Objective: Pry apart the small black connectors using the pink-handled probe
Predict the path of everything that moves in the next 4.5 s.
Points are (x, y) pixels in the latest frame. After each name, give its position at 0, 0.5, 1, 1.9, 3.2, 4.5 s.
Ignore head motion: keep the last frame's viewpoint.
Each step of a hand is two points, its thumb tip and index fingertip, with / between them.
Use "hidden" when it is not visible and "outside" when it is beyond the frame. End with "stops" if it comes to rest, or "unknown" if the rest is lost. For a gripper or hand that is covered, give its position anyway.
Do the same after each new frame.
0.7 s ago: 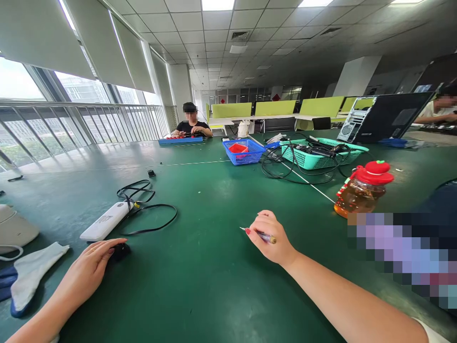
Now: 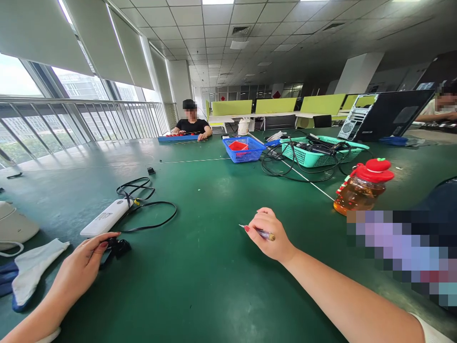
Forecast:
pink-handled probe: (260, 232) (259, 232) (259, 232) (259, 233) (251, 219) (245, 247)
small black connector: (118, 248) (122, 249) (113, 253) hidden (232, 223) (227, 225)
left hand: (105, 242)/(116, 235) (118, 244)/(122, 241) (116, 259)/(117, 241) (128, 250)/(134, 241) (233, 228)/(238, 216) (230, 229)/(232, 217)
right hand: (247, 225)/(254, 237) (247, 225)/(253, 238) (247, 225)/(253, 238) (246, 225)/(253, 238) (246, 221)/(241, 216) (236, 243)/(236, 245)

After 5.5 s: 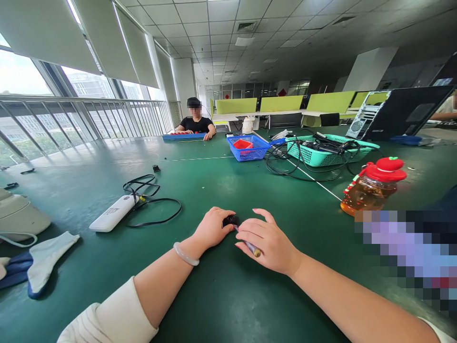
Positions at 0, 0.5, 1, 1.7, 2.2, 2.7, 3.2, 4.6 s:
pink-handled probe: (248, 244) (248, 240) (242, 244) (235, 249) (235, 247) (240, 245) (237, 248) (247, 230)
right hand: (240, 240)/(238, 240) (246, 236)/(236, 235) (244, 247)/(227, 252) (239, 253)/(219, 261) (237, 253)/(224, 257) (237, 246)/(231, 245) (240, 248)/(228, 252) (249, 232)/(242, 233)

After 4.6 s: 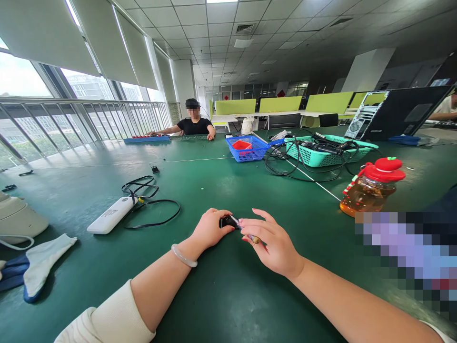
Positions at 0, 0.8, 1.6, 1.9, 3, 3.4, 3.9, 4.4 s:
pink-handled probe: (246, 232) (242, 239) (242, 237) (245, 231) (267, 212) (260, 216) (254, 211) (251, 206)
left hand: (232, 226)/(233, 215) (229, 226)/(233, 216) (231, 226)/(233, 215) (232, 226)/(232, 215) (237, 234)/(238, 221) stops
right hand: (247, 234)/(241, 234) (245, 239)/(238, 244) (244, 238)/(239, 242) (248, 234)/(240, 236) (270, 205)/(268, 206) (259, 212)/(257, 212) (253, 207)/(252, 209) (251, 200)/(252, 186)

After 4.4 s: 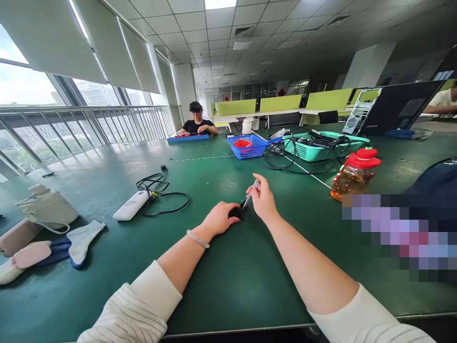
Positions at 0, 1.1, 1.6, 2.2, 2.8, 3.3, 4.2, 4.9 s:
pink-handled probe: (251, 192) (242, 199) (232, 201) (240, 196) (266, 192) (255, 193) (265, 195) (262, 196)
small black connector: (236, 212) (233, 214) (229, 215) (232, 213) (232, 213) (236, 213) (218, 229) (131, 231)
left hand: (239, 220)/(240, 207) (235, 222)/(236, 206) (234, 221)/(234, 216) (233, 220)/(237, 207) (224, 211)/(228, 202) (241, 217)/(239, 201) (221, 231)/(226, 226) (135, 226)/(134, 219)
right hand: (251, 188)/(251, 176) (241, 196)/(236, 185) (231, 205)/(225, 197) (238, 196)/(237, 189) (270, 185)/(275, 181) (260, 186)/(265, 181) (271, 185)/(276, 181) (266, 186)/(271, 182)

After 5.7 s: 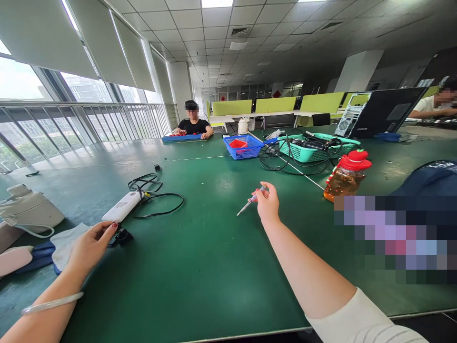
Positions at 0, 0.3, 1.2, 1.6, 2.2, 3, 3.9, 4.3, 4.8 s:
pink-handled probe: (252, 200) (252, 200) (253, 200) (253, 200) (253, 200) (253, 200) (253, 200) (252, 201) (237, 205)
small black connector: (120, 237) (121, 237) (123, 238) (125, 239) (121, 240) (114, 243) (117, 241) (118, 241) (145, 230)
left hand: (116, 225)/(115, 226) (114, 225)/(119, 225) (122, 228)/(122, 230) (125, 231)/(124, 232) (117, 232)/(121, 233) (110, 244)/(118, 234) (118, 244)/(122, 229) (119, 245)/(124, 230) (147, 233)/(148, 224)
right hand: (256, 189)/(260, 184) (256, 189)/(260, 183) (256, 189)/(260, 183) (257, 189)/(261, 183) (258, 189)/(261, 183) (257, 189)/(261, 183) (258, 189)/(262, 184) (256, 189)/(260, 184) (237, 200)/(234, 190)

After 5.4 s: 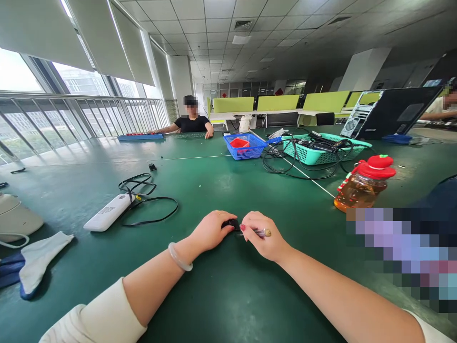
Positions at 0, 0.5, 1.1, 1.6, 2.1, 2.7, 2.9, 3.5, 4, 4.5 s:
pink-handled probe: (256, 232) (248, 250) (244, 256) (246, 256) (247, 252) (247, 254) (248, 250) (263, 216) (259, 231) (254, 241)
right hand: (242, 222)/(248, 239) (233, 244)/(240, 249) (231, 249)/(240, 255) (229, 248)/(240, 252) (230, 243)/(241, 251) (230, 243)/(241, 252) (232, 241)/(242, 249) (253, 203)/(257, 220) (245, 222)/(252, 237) (239, 234)/(248, 245)

